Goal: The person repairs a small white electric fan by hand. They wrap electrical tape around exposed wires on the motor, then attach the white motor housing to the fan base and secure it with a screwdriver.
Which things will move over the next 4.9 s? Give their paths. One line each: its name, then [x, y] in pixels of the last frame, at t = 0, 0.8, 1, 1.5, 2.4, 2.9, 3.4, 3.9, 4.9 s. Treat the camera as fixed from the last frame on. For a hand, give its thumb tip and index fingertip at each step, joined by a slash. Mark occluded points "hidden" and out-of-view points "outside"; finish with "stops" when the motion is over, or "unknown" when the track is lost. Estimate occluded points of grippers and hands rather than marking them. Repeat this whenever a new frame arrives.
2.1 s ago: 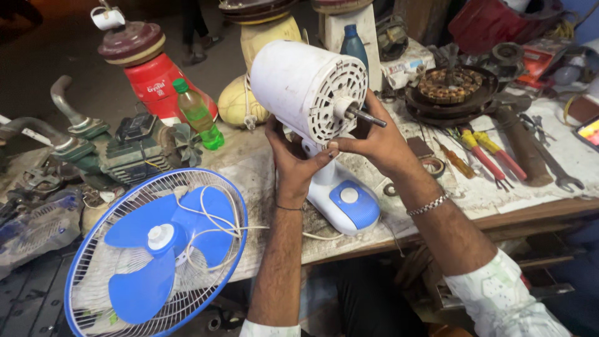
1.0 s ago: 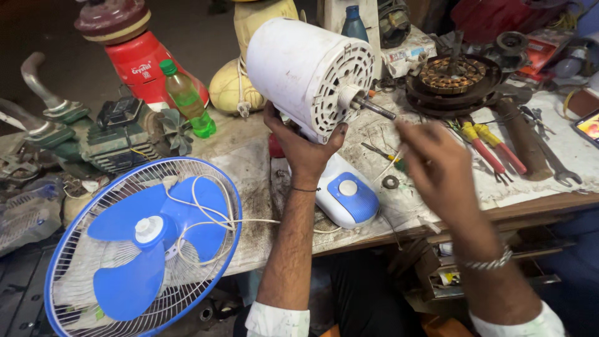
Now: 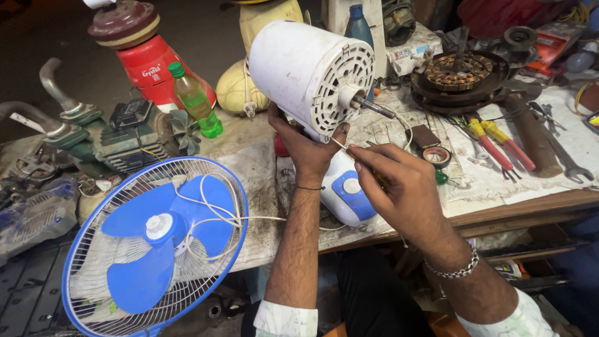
white fan motor housing and base: [315, 103] [315, 104] [320, 102] [320, 104] [324, 108] [331, 107] [328, 110] [328, 107] [323, 107]
amber-handled screwdriver: [367, 167] [366, 156] [332, 168] [381, 163] [362, 158] [378, 141] [365, 169] [348, 155] [356, 138]
left hand: [345, 126]/[277, 97] [346, 124]/[276, 97] [350, 128]/[277, 99] [323, 138]/[229, 85] [337, 22]/[311, 33] [332, 21]/[311, 26] [321, 22]/[311, 26] [319, 26]/[310, 32] [299, 18]/[302, 35]
right hand: [361, 167]/[352, 148] [358, 162]/[347, 148] [324, 170]/[320, 160] [374, 170]/[369, 150] [358, 171]/[353, 155] [358, 153]/[352, 142] [396, 229]/[399, 219] [387, 227]/[400, 221] [418, 175]/[414, 181]

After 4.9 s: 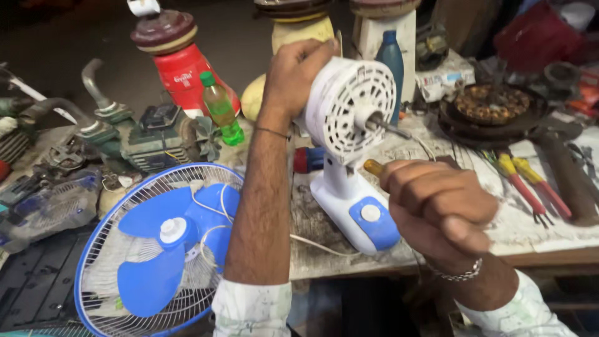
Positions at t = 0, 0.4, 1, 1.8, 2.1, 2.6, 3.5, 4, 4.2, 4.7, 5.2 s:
white fan motor housing and base: [346, 129] [346, 128] [346, 126] [347, 126] [361, 130] [362, 129] [362, 128] [363, 129] [362, 129] [354, 130] [360, 132]
amber-handled screwdriver: [382, 172] hidden hidden hidden hidden hidden hidden hidden hidden [396, 149] [430, 152]
left hand: [333, 42]/[334, 57] [328, 38]/[335, 55] [325, 42]/[334, 53] [345, 109]/[317, 50] [364, 146]/[345, 56] [369, 132]/[345, 59] [363, 126]/[335, 53] [380, 110]/[332, 52] [377, 108]/[334, 53] [371, 109]/[329, 53] [363, 136]/[310, 61]
right hand: [445, 220]/[437, 221] [339, 195]/[347, 157] [330, 184]/[343, 127] [385, 123]/[391, 110] [416, 120]/[414, 52] [413, 114]/[350, 41] [428, 107]/[354, 40] [398, 134]/[359, 55] [404, 129]/[361, 59] [402, 110]/[377, 75] [411, 147]/[424, 129]

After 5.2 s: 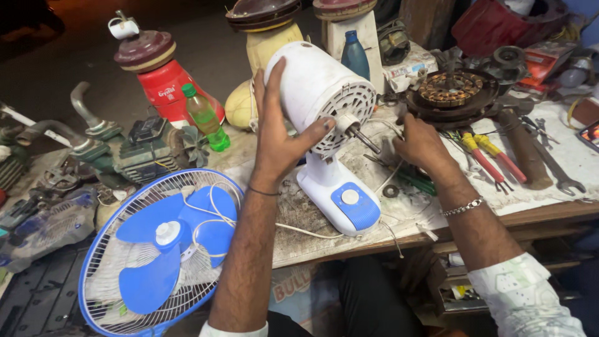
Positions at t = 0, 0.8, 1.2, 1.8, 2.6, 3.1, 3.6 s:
white fan motor housing and base: [325, 120] [326, 117] [324, 116] [318, 114] [323, 106] stops
amber-handled screwdriver: [404, 139] [440, 136] [440, 136] [440, 136] [440, 136] hidden hidden
blue three-blade fan propeller: [169, 235] [169, 235] [169, 235] [169, 235] [169, 235] [183, 225] [163, 216]
white power cord: [226, 218] [226, 218] [226, 218] [226, 218] [226, 218] [203, 201] [229, 180]
left hand: [332, 126]/[278, 64] [346, 164]/[318, 144] [348, 164]/[317, 140] [339, 162]/[305, 127] [202, 221]/[181, 208] [210, 243]/[160, 223] [168, 235]/[138, 216]
right hand: [385, 135]/[396, 117] [382, 142]/[392, 158] [380, 149]/[389, 151] [491, 133]/[440, 162] [318, 206]/[321, 197] [221, 165]/[220, 155] [260, 171]/[253, 153]

